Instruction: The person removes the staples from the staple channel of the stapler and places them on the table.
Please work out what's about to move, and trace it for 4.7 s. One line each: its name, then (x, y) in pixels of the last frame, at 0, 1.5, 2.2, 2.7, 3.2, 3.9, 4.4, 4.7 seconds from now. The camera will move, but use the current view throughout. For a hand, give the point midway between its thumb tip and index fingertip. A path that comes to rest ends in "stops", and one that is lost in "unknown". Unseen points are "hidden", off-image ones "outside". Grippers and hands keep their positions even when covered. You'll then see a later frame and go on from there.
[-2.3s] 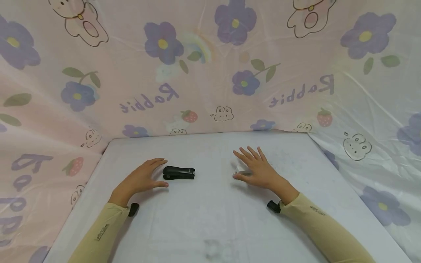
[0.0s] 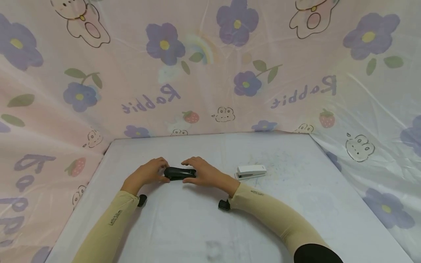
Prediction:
right hand: (183, 174) (172, 175) (172, 174) (173, 170) (178, 169) (189, 167) (197, 167) (201, 168)

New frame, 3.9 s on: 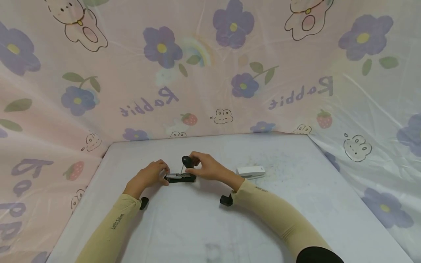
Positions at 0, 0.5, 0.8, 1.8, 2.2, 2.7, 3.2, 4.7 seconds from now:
black stapler: (183, 177) (184, 177) (185, 177) (188, 177) (187, 177) (184, 177) (179, 177) (174, 178)
right hand: (188, 168) (195, 169) (199, 169) (209, 174) (205, 173) (190, 172) (180, 179) (177, 180)

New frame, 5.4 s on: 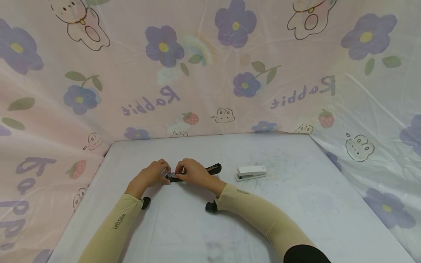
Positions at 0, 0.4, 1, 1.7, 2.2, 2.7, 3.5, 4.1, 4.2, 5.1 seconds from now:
black stapler: (176, 179) (176, 180) (176, 180) (177, 179) (176, 176) (179, 177) (185, 175) (186, 175) (187, 175) (194, 175)
strip of staples: (172, 175) (171, 175) (171, 175) (174, 174) (176, 181) (180, 188) (183, 192) stops
right hand: (177, 177) (175, 176) (174, 175) (176, 175) (179, 181) (182, 189) (186, 194) (187, 195) (188, 196) (208, 185)

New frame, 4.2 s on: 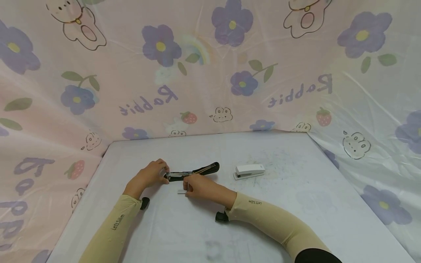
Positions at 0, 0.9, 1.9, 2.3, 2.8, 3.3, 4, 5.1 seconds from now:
left hand: (169, 180) (170, 179) (203, 174) (224, 184) (235, 183) (238, 179) stops
right hand: (186, 195) (206, 184) (242, 172) (246, 170) (249, 170) (247, 169) (245, 171) (249, 165)

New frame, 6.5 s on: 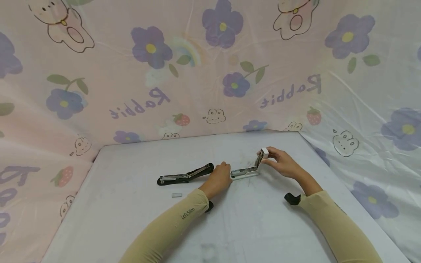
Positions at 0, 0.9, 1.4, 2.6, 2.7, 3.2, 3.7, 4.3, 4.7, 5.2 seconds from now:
right hand: (263, 158) (275, 165) (274, 161) (246, 173) (247, 173) (245, 176) (244, 173) (242, 171) (242, 170) (246, 172)

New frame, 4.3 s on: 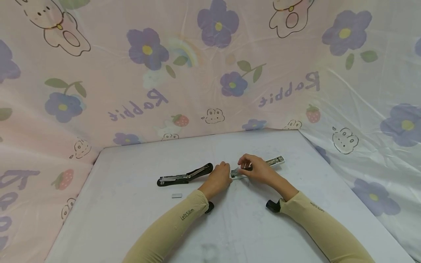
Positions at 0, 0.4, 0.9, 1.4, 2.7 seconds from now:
strip of staples: (236, 172) (236, 172) (240, 171) (242, 184) (245, 188)
right hand: (241, 170) (242, 170) (245, 171) (248, 183) (251, 189)

